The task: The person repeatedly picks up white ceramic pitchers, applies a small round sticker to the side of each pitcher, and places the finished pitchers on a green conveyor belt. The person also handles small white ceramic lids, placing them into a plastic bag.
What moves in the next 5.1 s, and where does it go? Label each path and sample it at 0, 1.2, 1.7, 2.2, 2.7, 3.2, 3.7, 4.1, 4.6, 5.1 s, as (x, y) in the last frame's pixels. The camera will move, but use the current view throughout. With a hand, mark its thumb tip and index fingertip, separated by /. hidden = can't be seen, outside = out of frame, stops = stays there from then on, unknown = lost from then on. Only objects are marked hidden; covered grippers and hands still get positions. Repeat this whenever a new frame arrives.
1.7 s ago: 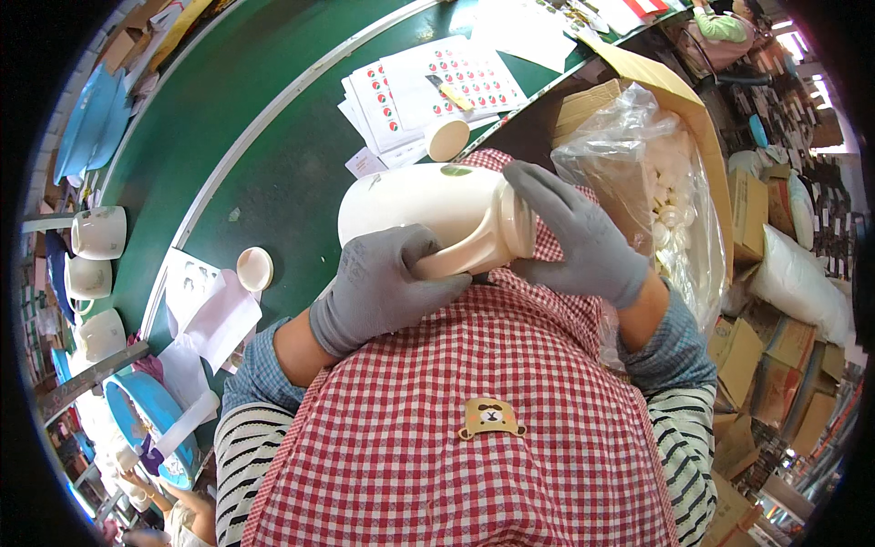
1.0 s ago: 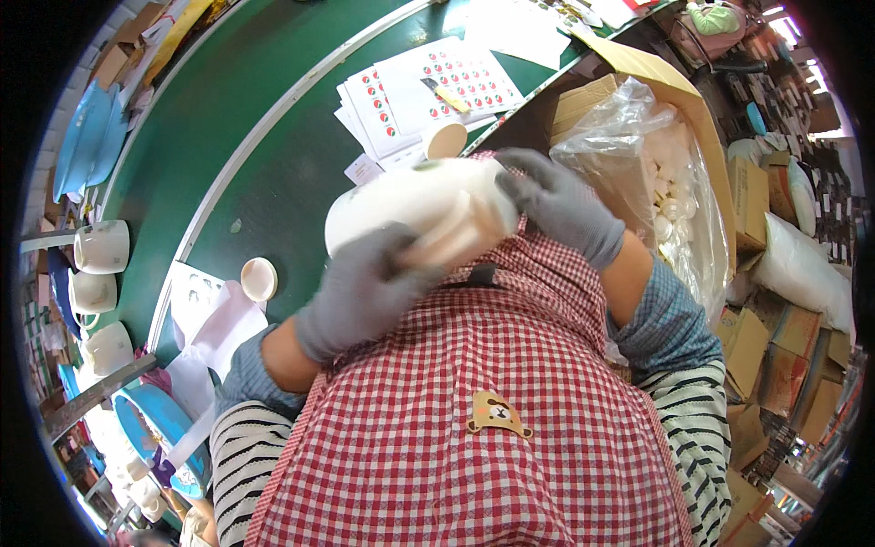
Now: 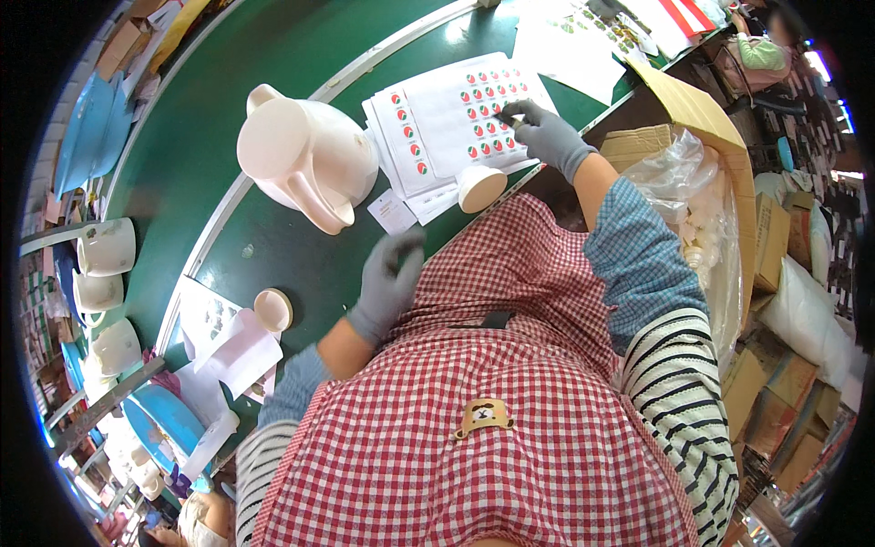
white pitcher with leaf decal: (312, 156) (312, 156) (312, 156) (336, 216) (396, 259) (326, 153) (314, 86) outside outside outside
round white lid: (273, 138) (273, 138) (273, 138) (267, 128) (354, 185) (296, 138) (258, 38) outside stops
small yellow-handled knife: (511, 120) (485, 143) (546, 155) (565, 276) (558, 331) (542, 294) (538, 288) (565, 288) hidden hidden
small round red and green sticker: hidden (472, 153) (525, 156) (547, 256) (541, 304) (535, 275) hidden hidden hidden hidden
left hand: (414, 251)/(416, 232) (449, 177)/(454, 155) (413, 234)/(415, 210) (314, 186)/(325, 177) (384, 227)/(389, 217) (377, 218)/(366, 198) (310, 117)/(309, 107) outside outside (149, 205)/(132, 208)
right hand: (508, 124)/(508, 116) (469, 152)/(488, 139) (537, 153)/(547, 162) (556, 252)/(559, 258) (554, 299)/(555, 303) (545, 265)/(543, 275) (531, 255)/(528, 266) (559, 263)/(556, 273) (573, 263)/(574, 275) (558, 242)/(562, 255)

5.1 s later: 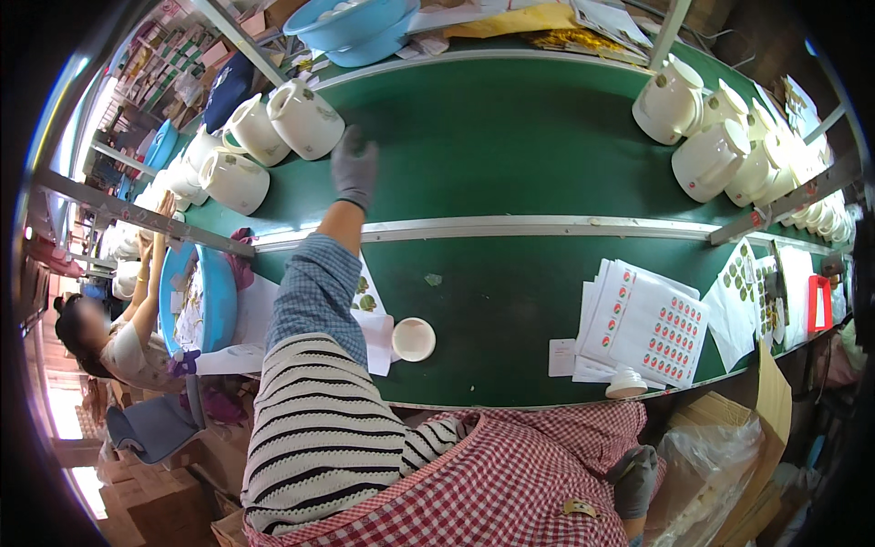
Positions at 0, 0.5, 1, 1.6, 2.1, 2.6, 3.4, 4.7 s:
white pitcher with leaf decal: (306, 120) (313, 119) (466, 177) (526, 369) (527, 367) (558, 463) (560, 462) (557, 450)
small yellow-handled knife: hidden hidden hidden hidden (610, 505) (579, 511) (572, 478) (663, 427)
small round red and green sticker: hidden hidden hidden hidden hidden (564, 519) (553, 486) (537, 462)
left hand: (377, 138)/(360, 121) (305, 120)/(288, 116) (414, 165)/(402, 158) (502, 306)/(521, 294) (535, 434)/(539, 413) (606, 405)/(608, 407) (618, 413)/(617, 413) (589, 387)/(588, 388)
right hand: (635, 451)/(629, 460) (630, 484)/(621, 495) (633, 476)/(619, 488) (627, 498)/(615, 501) (625, 496)/(615, 497) (577, 518)/(579, 515) (563, 490)/(577, 492) (631, 439)/(660, 427)

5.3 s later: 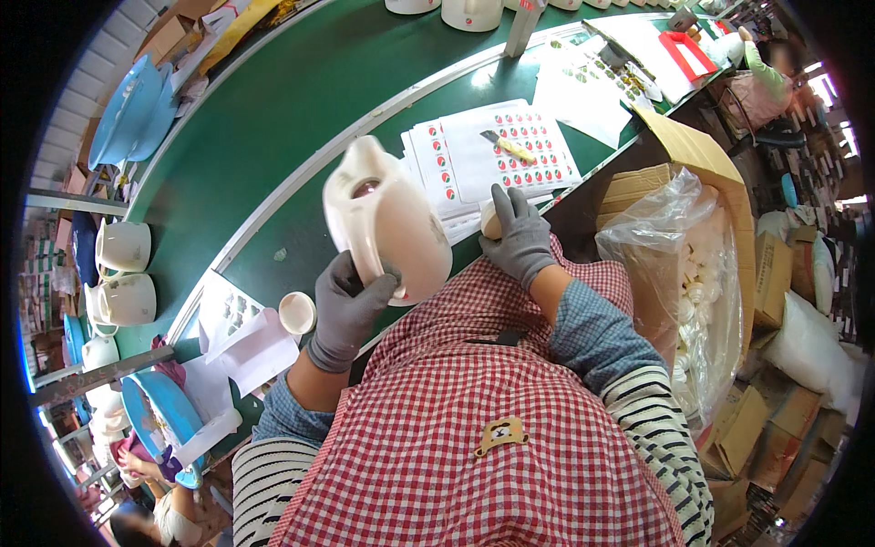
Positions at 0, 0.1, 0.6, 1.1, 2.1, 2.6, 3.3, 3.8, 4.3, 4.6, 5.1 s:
white pitcher with leaf decal: (387, 226) (404, 225) (514, 325) (525, 353) (521, 358) (518, 357) (520, 352) (454, 264) (363, 7) (369, 5) outside
round white lid: (494, 219) (503, 219) (588, 320) (597, 360) (599, 366) (598, 366) (600, 352) (508, 246) outside outside outside
left hand: (388, 282)/(387, 262) (397, 291)/(394, 266) (466, 368)/(451, 356) (494, 391)/(486, 373) (514, 401)/(505, 387) (519, 402)/(505, 387) (529, 403)/(517, 393) (421, 237)/(417, 216) (363, 19)/(354, 20) (372, 8)/(357, 10) (378, 76)/(367, 57)
right hand: (480, 241)/(502, 184) (491, 234)/(515, 181) (580, 340)/(582, 256) (586, 367)/(592, 317) (594, 370)/(593, 331) (577, 372)/(594, 302) (579, 354)/(603, 292) (619, 286)/(607, 260) (632, 320)/(627, 305) (645, 371)/(646, 358) (690, 341)/(689, 339)

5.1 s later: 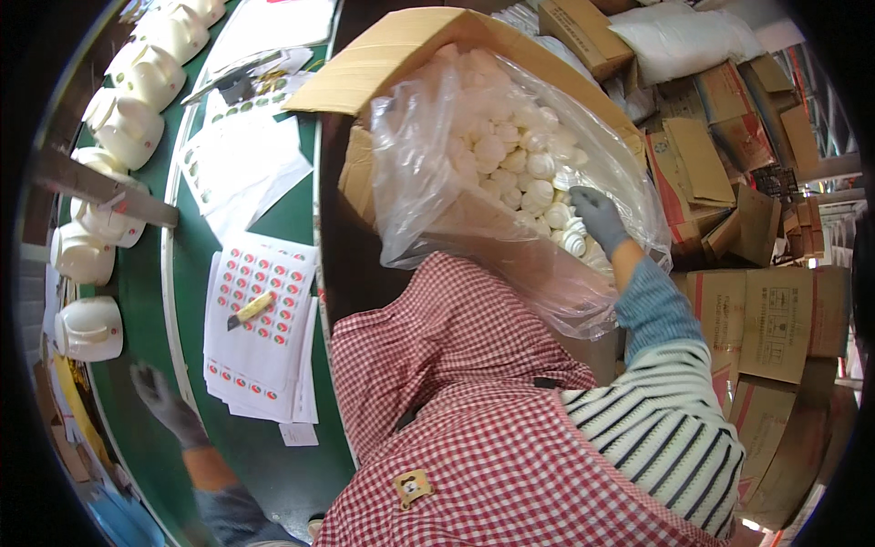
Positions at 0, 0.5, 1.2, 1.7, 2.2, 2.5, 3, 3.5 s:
white pitcher with leaf decal: outside outside outside outside outside outside (214, 511) (434, 459)
round white lid: hidden hidden (507, 193) (505, 265) (568, 221) (578, 230) (459, 335) (436, 427)
left hand: (157, 373)/(139, 366) (305, 433)/(268, 430) (313, 421)/(275, 419) (233, 526)/(228, 527) outside outside outside (436, 472)/(429, 473)
right hand: (573, 199)/(570, 193) (546, 222)/(557, 197) (521, 195)/(510, 164) (511, 278)/(469, 244) (557, 229)/(542, 184) (572, 246)/(565, 194) (468, 352)/(436, 291) (470, 419)/(395, 367)

